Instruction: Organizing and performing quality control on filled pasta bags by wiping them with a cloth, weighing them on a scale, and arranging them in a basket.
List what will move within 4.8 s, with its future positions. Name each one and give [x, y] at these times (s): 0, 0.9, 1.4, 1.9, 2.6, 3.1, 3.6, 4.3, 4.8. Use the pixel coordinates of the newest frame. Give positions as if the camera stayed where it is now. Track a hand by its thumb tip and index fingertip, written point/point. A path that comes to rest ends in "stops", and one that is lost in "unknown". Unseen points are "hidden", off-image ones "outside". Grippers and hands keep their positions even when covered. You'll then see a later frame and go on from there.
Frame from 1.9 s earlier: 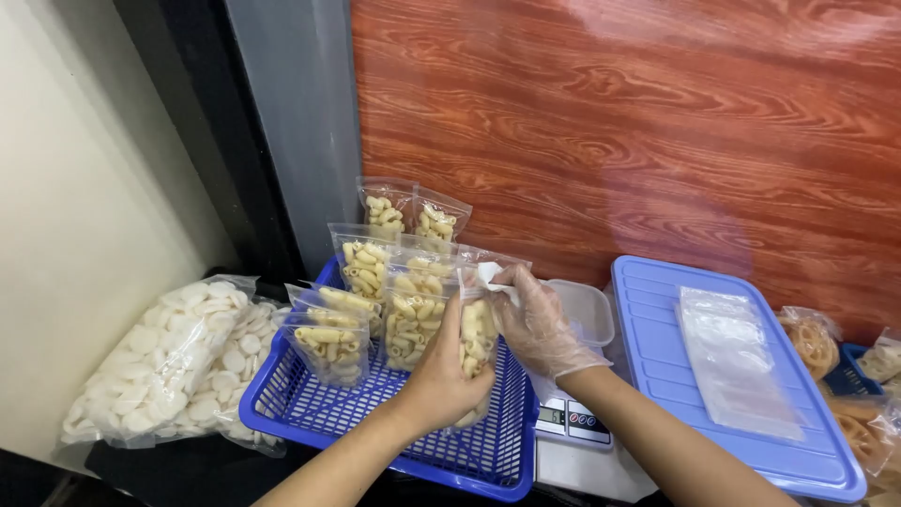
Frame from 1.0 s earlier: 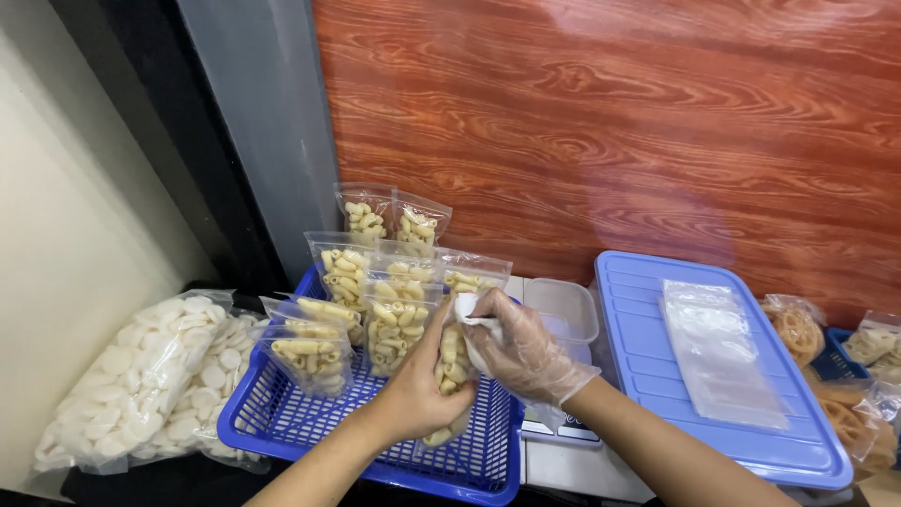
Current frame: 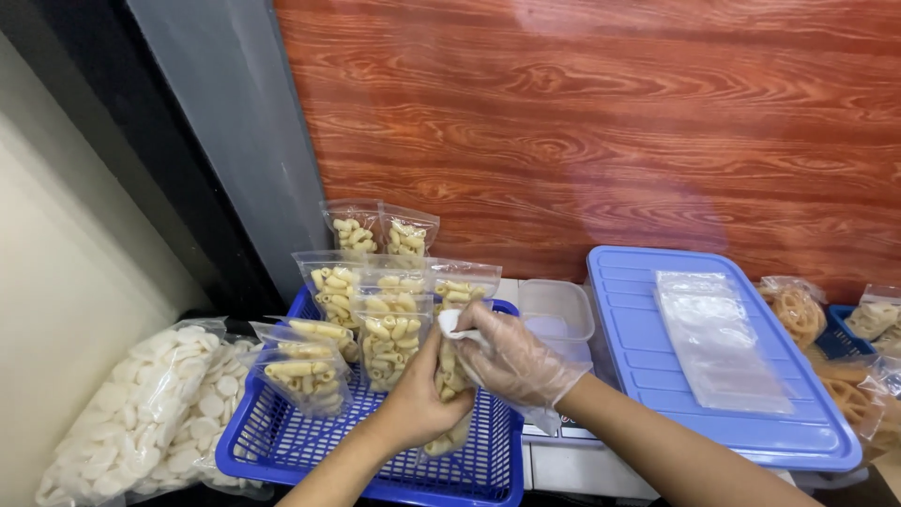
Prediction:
clear zip bag of pasta: [450, 380] [452, 374] [457, 360] [452, 375] [464, 365] [448, 362] [451, 341] [451, 335] [469, 382]
white wiping cloth: [456, 327] [461, 335] [484, 304] [464, 336] [478, 310] [465, 353] [439, 406] [443, 383] [493, 308]
left hand: [477, 391]/[470, 307] [479, 378]/[476, 308] [477, 377]/[466, 300] [488, 383]/[469, 306] [446, 316]/[468, 309] [463, 319]/[499, 317] [430, 299]/[487, 314] [424, 300]/[490, 307] [470, 335]/[471, 296]
right hand: [454, 343]/[458, 341] [455, 349]/[459, 353] [484, 319]/[483, 314] [462, 354]/[463, 354] [485, 330]/[478, 316] [472, 362]/[470, 366] [449, 410]/[444, 417] [447, 398]/[450, 395] [493, 315]/[501, 314]

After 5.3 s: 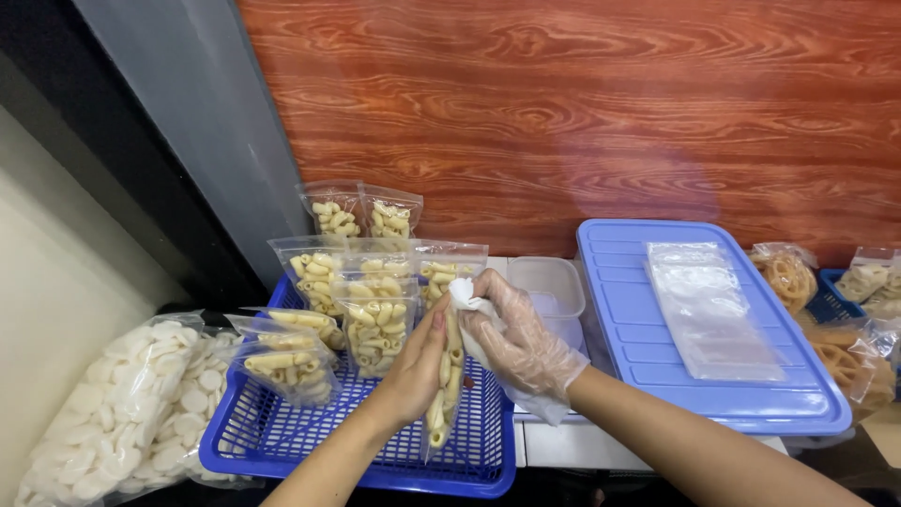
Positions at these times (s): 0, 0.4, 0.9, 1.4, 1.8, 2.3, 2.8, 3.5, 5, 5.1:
clear zip bag of pasta: [446, 373] [440, 356] [471, 369] [472, 388] [465, 353] [445, 306] [438, 306] [398, 302] [456, 309] [451, 310]
white wiping cloth: [469, 300] [512, 284] [478, 292] [449, 308] [475, 292] [468, 305] [440, 374] [572, 275] [639, 305] [639, 305]
left hand: [442, 313]/[453, 290] [451, 301]/[427, 281] [487, 341]/[470, 299] [482, 358]/[467, 308] [481, 342]/[478, 304] [440, 302]/[454, 284] [420, 282]/[448, 280] [442, 312]/[420, 284] [452, 432]/[430, 398] [453, 433]/[435, 399]
right hand: [470, 309]/[472, 313] [510, 269]/[512, 280] [493, 306]/[487, 297] [464, 319]/[447, 312] [486, 310]/[479, 301] [471, 326]/[468, 318] [450, 381]/[438, 387] [584, 297]/[575, 290] [466, 285]/[459, 275] [465, 282]/[456, 274]

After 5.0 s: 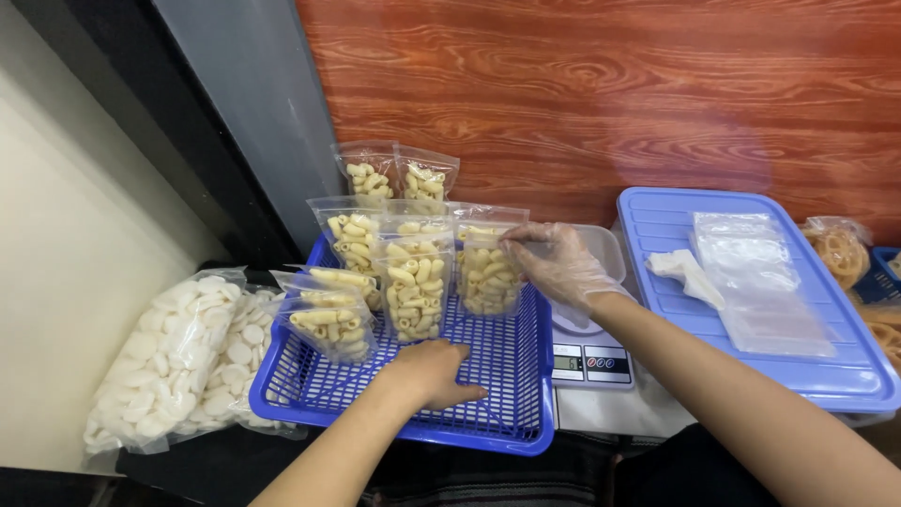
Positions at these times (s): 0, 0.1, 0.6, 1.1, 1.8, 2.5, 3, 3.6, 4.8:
clear zip bag of pasta: [425, 180] [425, 180] [425, 180] [425, 180] [417, 184] [613, 186] [630, 212] [608, 234] [577, 265]
left hand: [485, 393]/[462, 360] [485, 394]/[466, 362] [485, 405]/[460, 374] [485, 406]/[465, 382] [475, 415]/[469, 385] [477, 409]/[464, 379] [479, 404]/[462, 374] [507, 412]/[474, 388] [498, 410]/[465, 388]
right hand: [504, 249]/[496, 239] [502, 246]/[492, 239] [499, 240]/[495, 229] [528, 180]/[524, 170] [455, 165]/[453, 165] [697, 167]/[679, 183] [704, 199]/[691, 194] [660, 219]/[650, 218] [662, 215]/[651, 219]

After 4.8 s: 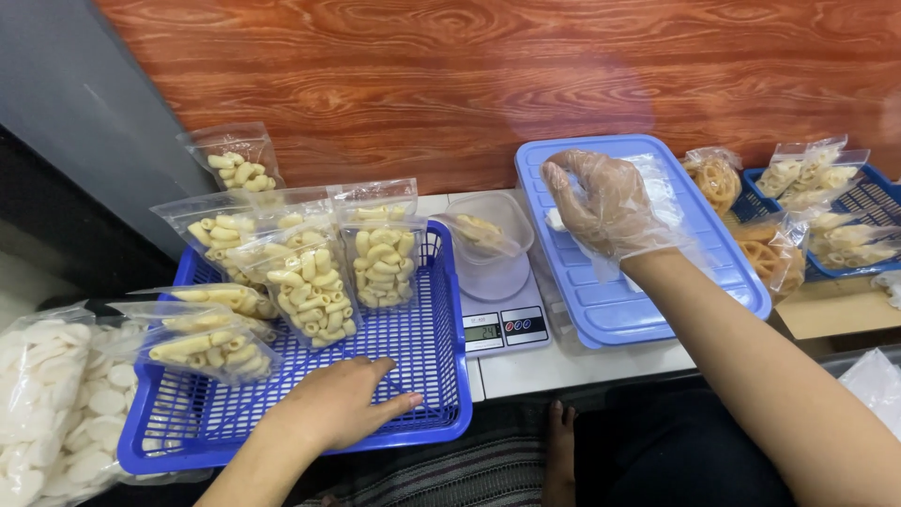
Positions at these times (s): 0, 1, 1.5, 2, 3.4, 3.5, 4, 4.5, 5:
clear zip bag of pasta: [480, 234] [497, 170] [422, 328] [384, 311] [386, 341] [380, 328] [377, 317] [368, 304] [368, 305]
white wiping cloth: [556, 220] [556, 220] [556, 220] [567, 223] [362, 269] [368, 243] [359, 259] [344, 249] [365, 221]
left hand: [421, 398]/[388, 380] [425, 364]/[415, 309] [457, 342]/[440, 300] [393, 283]/[394, 280] [410, 315]/[383, 267] [410, 307]/[382, 252] [385, 292]/[352, 238] [379, 289]/[339, 244] [385, 292]/[353, 246]
right hand: [553, 170]/[546, 174] [536, 161]/[538, 167] [440, 267]/[423, 288] [567, 238]/[574, 215] [405, 267]/[376, 255] [400, 270]/[368, 257] [383, 284]/[363, 277] [377, 279]/[359, 268] [371, 275]/[347, 261]

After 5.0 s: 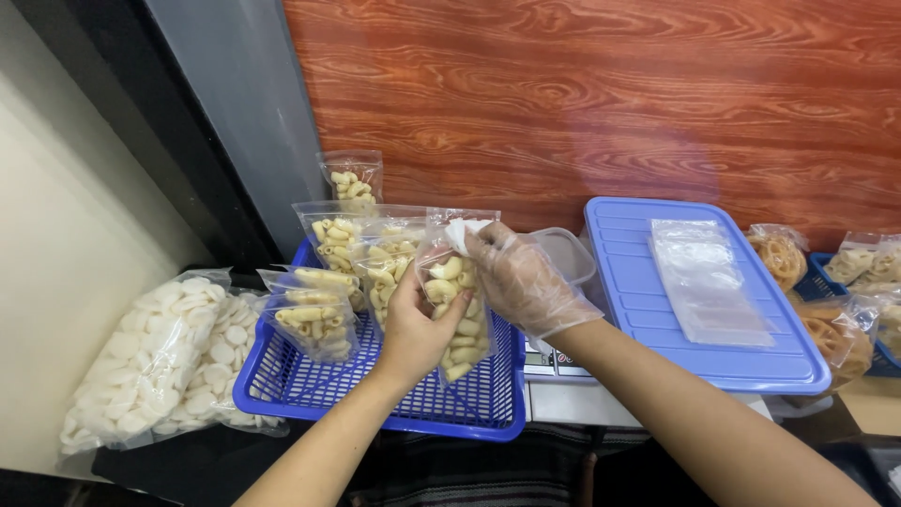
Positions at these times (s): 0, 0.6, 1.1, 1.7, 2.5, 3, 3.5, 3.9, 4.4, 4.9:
clear zip bag of pasta: [456, 303] [454, 314] [429, 286] [432, 268] [430, 296] [436, 306] [398, 260] [421, 261] [443, 297] [453, 305]
white wiping cloth: [466, 234] [450, 265] [440, 269] [426, 290] [432, 272] [453, 237] [406, 319] [421, 283] [449, 232] [473, 234]
left hand: [470, 294]/[451, 253] [464, 290]/[445, 243] [403, 223]/[446, 231] [400, 231]/[452, 256] [378, 242]/[431, 245] [437, 277]/[429, 262] [373, 230]/[411, 227] [414, 248]/[416, 236] [451, 295]/[431, 242] [454, 310]/[445, 248]
right hand: [463, 278]/[445, 264] [468, 288]/[447, 281] [453, 297]/[434, 287] [421, 303]/[423, 314] [450, 288]/[417, 274] [455, 261]/[435, 248] [427, 334]/[403, 334] [433, 306]/[405, 292] [457, 253]/[446, 231] [473, 256]/[467, 227]

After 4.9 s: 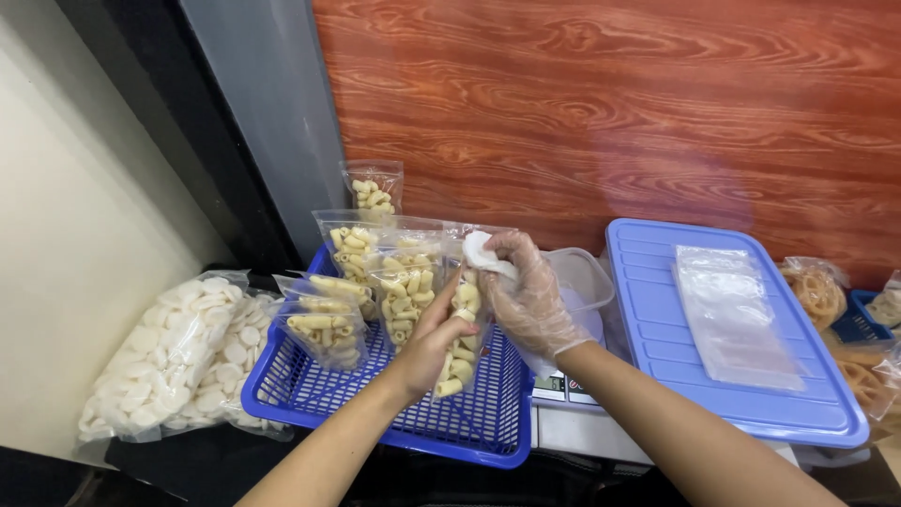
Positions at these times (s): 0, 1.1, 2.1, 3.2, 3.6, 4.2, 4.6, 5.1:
clear zip bag of pasta: [462, 321] [467, 314] [469, 359] [427, 306] [434, 309] [445, 307] [452, 328] [441, 323]
white wiping cloth: [484, 253] [508, 293] [452, 284] [434, 364] [441, 355] [429, 376] [457, 313] [458, 308]
left hand: [463, 327]/[458, 263] [472, 283]/[450, 267] [501, 351]/[485, 303] [412, 267]/[441, 250] [426, 272]/[475, 279] [401, 265]/[479, 280] [434, 275]/[473, 255] [418, 273]/[480, 293]
right hand: [485, 274]/[481, 244] [503, 283]/[499, 272] [463, 298]/[453, 291] [431, 374]/[426, 367] [442, 361]/[438, 366] [453, 363]/[424, 382] [477, 319]/[460, 325] [479, 323]/[462, 316]

